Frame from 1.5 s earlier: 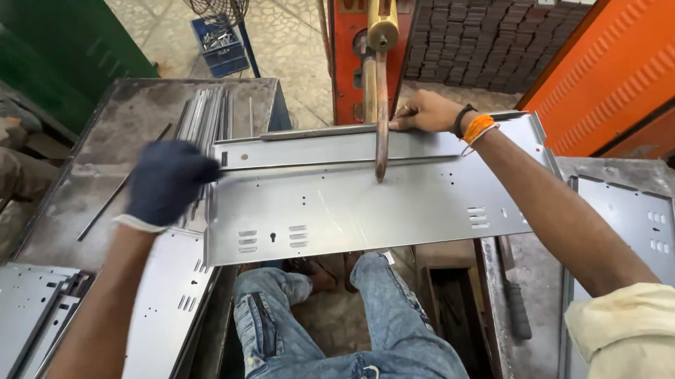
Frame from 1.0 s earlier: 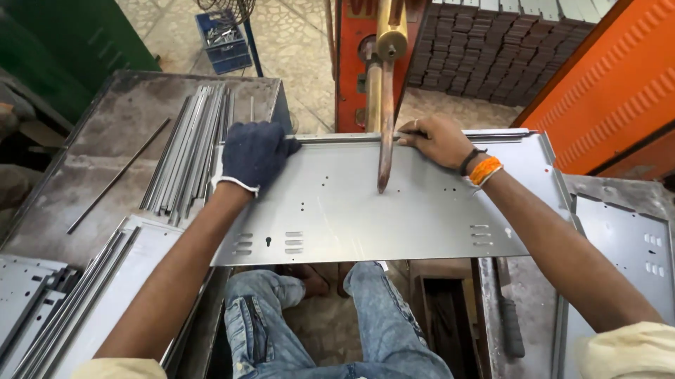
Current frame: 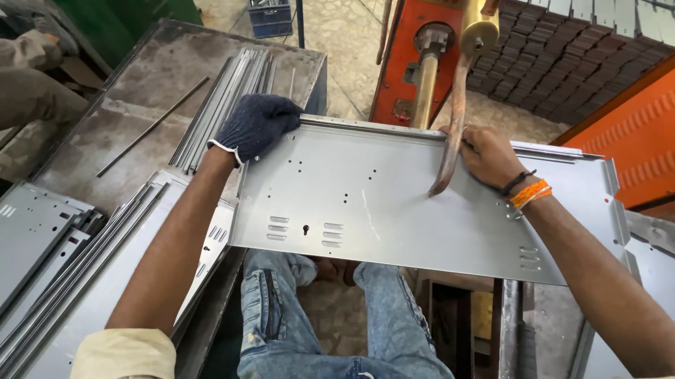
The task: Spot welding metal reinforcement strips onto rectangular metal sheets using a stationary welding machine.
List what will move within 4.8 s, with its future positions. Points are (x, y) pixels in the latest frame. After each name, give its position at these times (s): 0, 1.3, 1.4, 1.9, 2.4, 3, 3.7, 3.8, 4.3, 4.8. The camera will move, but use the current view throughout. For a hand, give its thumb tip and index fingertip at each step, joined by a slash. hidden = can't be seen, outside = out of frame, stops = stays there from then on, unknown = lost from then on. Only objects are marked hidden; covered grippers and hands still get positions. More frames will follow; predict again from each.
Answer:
grey sheet metal panel with vents: (424, 196) (420, 202) (421, 202) (429, 248) (461, 248) (511, 266) (567, 280) (564, 288) (411, 253) (351, 243)
long metal spacer bar: (441, 136) (436, 137) (440, 136) (445, 178) (479, 178) (525, 195) (569, 203) (568, 215) (441, 182) (368, 172)
thin metal reinforcement strip: (435, 140) (431, 141) (434, 141) (441, 182) (474, 184) (520, 200) (564, 209) (563, 219) (437, 187) (366, 177)
left hand: (297, 121)/(297, 114) (305, 120)/(295, 113) (306, 119)/(297, 111) (310, 156)/(299, 144) (340, 160)/(345, 149) (383, 175)/(388, 165) (415, 153)/(432, 153) (420, 160)/(433, 166) (310, 168)/(301, 152) (401, 184)/(396, 178)
right hand: (460, 144)/(458, 144) (456, 146)/(467, 147) (461, 141)/(469, 146) (469, 186)/(480, 192) (490, 184)/(503, 181) (524, 209)/(546, 213) (571, 213)/(601, 220) (575, 212)/(602, 218) (506, 202)/(516, 198) (451, 189)/(462, 198)

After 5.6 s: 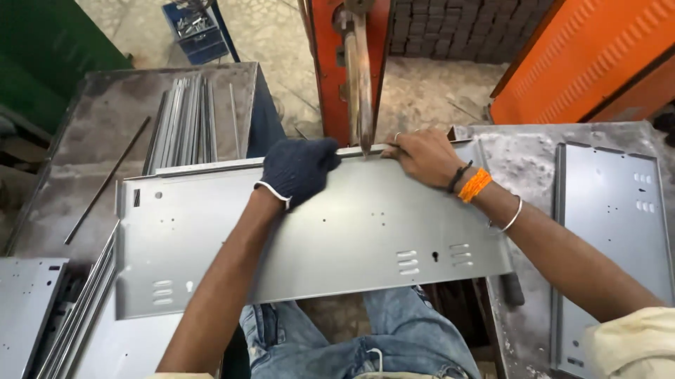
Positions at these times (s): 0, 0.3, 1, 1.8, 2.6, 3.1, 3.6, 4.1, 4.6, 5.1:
grey sheet metal panel with vents: (311, 228) (253, 238) (244, 253) (326, 288) (305, 291) (145, 349) outside (111, 304) stops
long metal spacer bar: (306, 157) (248, 163) (241, 178) (325, 230) (482, 242) (338, 231) (295, 263) (517, 263) (541, 253) (573, 264)
thin metal reinforcement strip: (306, 162) (248, 168) (241, 184) hidden hidden hidden hidden hidden hidden hidden
left hand: (336, 157)/(333, 155) (277, 164)/(274, 160) (263, 180)/(259, 174) (345, 233)/(340, 225) (318, 232)/(314, 227) (108, 296)/(115, 283) (187, 252)/(196, 249) (490, 250)/(494, 244) (491, 258)/(493, 257) (518, 271)/(519, 271)
right hand: (389, 155)/(397, 154) (396, 145)/(389, 135) (394, 149)/(385, 140) (398, 240)/(396, 212) (535, 259)/(547, 264) (374, 259)/(378, 266) (338, 279)/(342, 281) (513, 261)/(524, 272) (525, 252)/(541, 262) (571, 250)/(574, 256)

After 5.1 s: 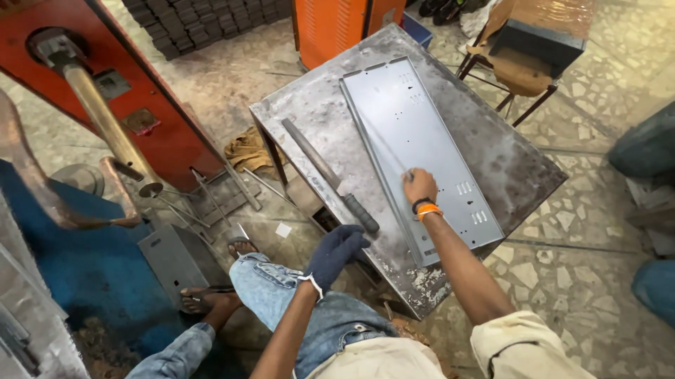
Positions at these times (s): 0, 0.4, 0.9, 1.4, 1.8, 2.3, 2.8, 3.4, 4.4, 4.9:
grey sheet metal panel with vents: (417, 153) (417, 153) (424, 166) (343, 172) (187, 230) (152, 247) (151, 238) (164, 232) (152, 243) (160, 240)
long metal spacer bar: (411, 184) (441, 156) (455, 137) (402, 119) (227, 124) (270, 143) (114, 160) (146, 154) (140, 166) (111, 170)
left hand: (357, 235)/(364, 230) (377, 216)/(381, 213) (365, 205)/(370, 204) (304, 208)/(304, 194) (164, 313)/(155, 291) outside outside outside (59, 313)/(56, 322) outside
right hand: (404, 175)/(409, 177) (444, 166)/(444, 163) (462, 152)/(463, 150) (391, 144)/(392, 137) (244, 180)/(236, 167) (253, 156)/(248, 144) (112, 170)/(99, 141) (147, 160)/(171, 149) (149, 172)/(167, 157) (116, 169)/(134, 153)

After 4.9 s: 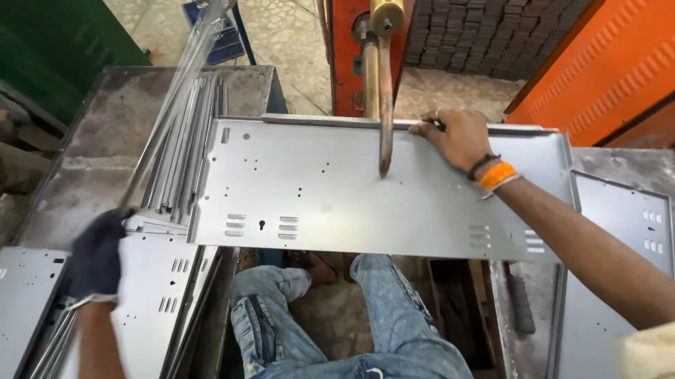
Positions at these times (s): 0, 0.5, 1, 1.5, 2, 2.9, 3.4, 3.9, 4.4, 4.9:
grey sheet metal panel with vents: (385, 192) (386, 192) (392, 191) (393, 189) (388, 187) (391, 188) (390, 189) (393, 193) (403, 218) (412, 236)
long metal spacer bar: (406, 125) (396, 125) (402, 122) (399, 122) (396, 124) (391, 124) (392, 124) (394, 126) (405, 149) (409, 164)
thin metal reinforcement strip: (169, 111) (343, 168) (395, 128) (394, 127) (392, 129) (387, 129) (388, 129) (391, 131) (401, 153) (406, 169)
left hand: (115, 230)/(123, 213) (215, 178)/(211, 174) (279, 140)/(266, 141) (259, 145)/(261, 132) (257, 136)/(255, 131) (246, 136)/(252, 131) (254, 140)/(256, 129) (261, 137)/(251, 131) (273, 160)/(255, 151) (279, 184)/(264, 170)
right hand: (414, 128)/(425, 123) (407, 124)/(415, 121) (411, 126)/(414, 121) (417, 123)/(416, 116) (417, 124)/(413, 117) (409, 126)/(411, 120) (409, 127)/(410, 120) (404, 127)/(416, 126) (416, 152)/(433, 152) (422, 168)/(431, 162)

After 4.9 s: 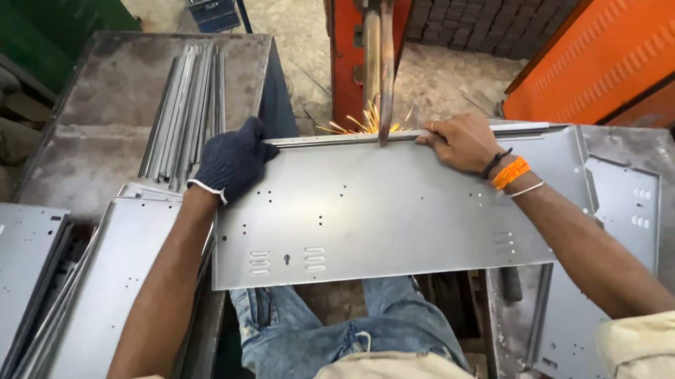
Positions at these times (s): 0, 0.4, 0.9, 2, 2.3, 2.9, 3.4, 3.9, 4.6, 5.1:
grey sheet metal panel with vents: (406, 206) (462, 199) (493, 197) (451, 201) (376, 213) (349, 219) (324, 209) (273, 227) (274, 236) (328, 267)
long metal spacer bar: (406, 135) (461, 127) (487, 129) (451, 128) (382, 139) (340, 144) (324, 134) (264, 152) (268, 161) (326, 207)
thin metal reinforcement strip: (403, 140) (457, 132) (481, 135) (447, 133) (379, 144) (340, 149) (324, 140) (263, 157) (267, 166) hidden
left hand: (275, 152)/(260, 137) (326, 137)/(324, 131) (347, 137)/(342, 131) (322, 139)/(317, 130) (241, 156)/(229, 141) (367, 146)/(355, 145) (359, 139)/(341, 137) (301, 155)/(279, 157) (299, 160)/(278, 159) (344, 213)/(325, 214)
right hand: (419, 139)/(428, 134) (464, 135)/(501, 139) (482, 138)/(514, 143) (454, 137)/(468, 128) (450, 137)/(457, 137) (420, 141)/(437, 142) (410, 135)/(416, 133) (424, 140)/(420, 140) (419, 149)/(406, 134) (415, 223)/(419, 190)

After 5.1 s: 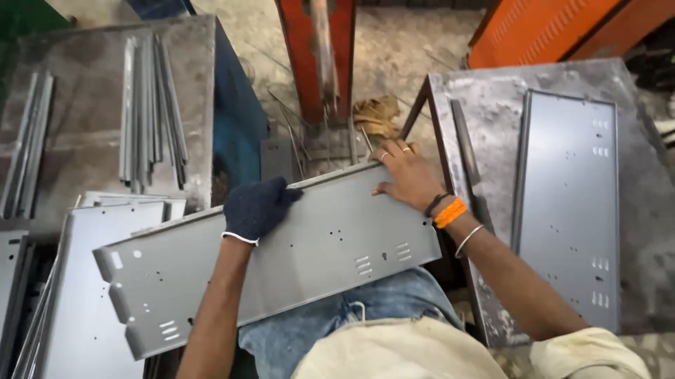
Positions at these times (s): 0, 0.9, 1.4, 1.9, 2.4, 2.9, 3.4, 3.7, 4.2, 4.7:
grey sheet metal panel with vents: (276, 253) (299, 254) (310, 249) (293, 261) (246, 269) (67, 327) (90, 271) (90, 271) hidden hidden
long metal spacer bar: (280, 191) (298, 206) (335, 201) (427, 186) (441, 234) (333, 228) (377, 203) (500, 195) (509, 196) (567, 218)
left hand: (298, 195)/(280, 198) (308, 218)/(294, 203) (321, 211)/(315, 197) (294, 215)/(294, 204) (240, 216)/(243, 207) (22, 293)/(16, 292) (370, 198)/(379, 195) (463, 201)/(465, 186) (467, 205)/(469, 201) (465, 215)/(468, 214)
right hand: (373, 195)/(373, 161) (332, 207)/(330, 199) (365, 202)/(356, 196) (457, 186)/(452, 179) (471, 267)/(476, 271) (358, 245)/(369, 246) (387, 231)/(400, 218) (487, 191)/(497, 199) (499, 195)/(504, 201) (573, 219)/(573, 216)

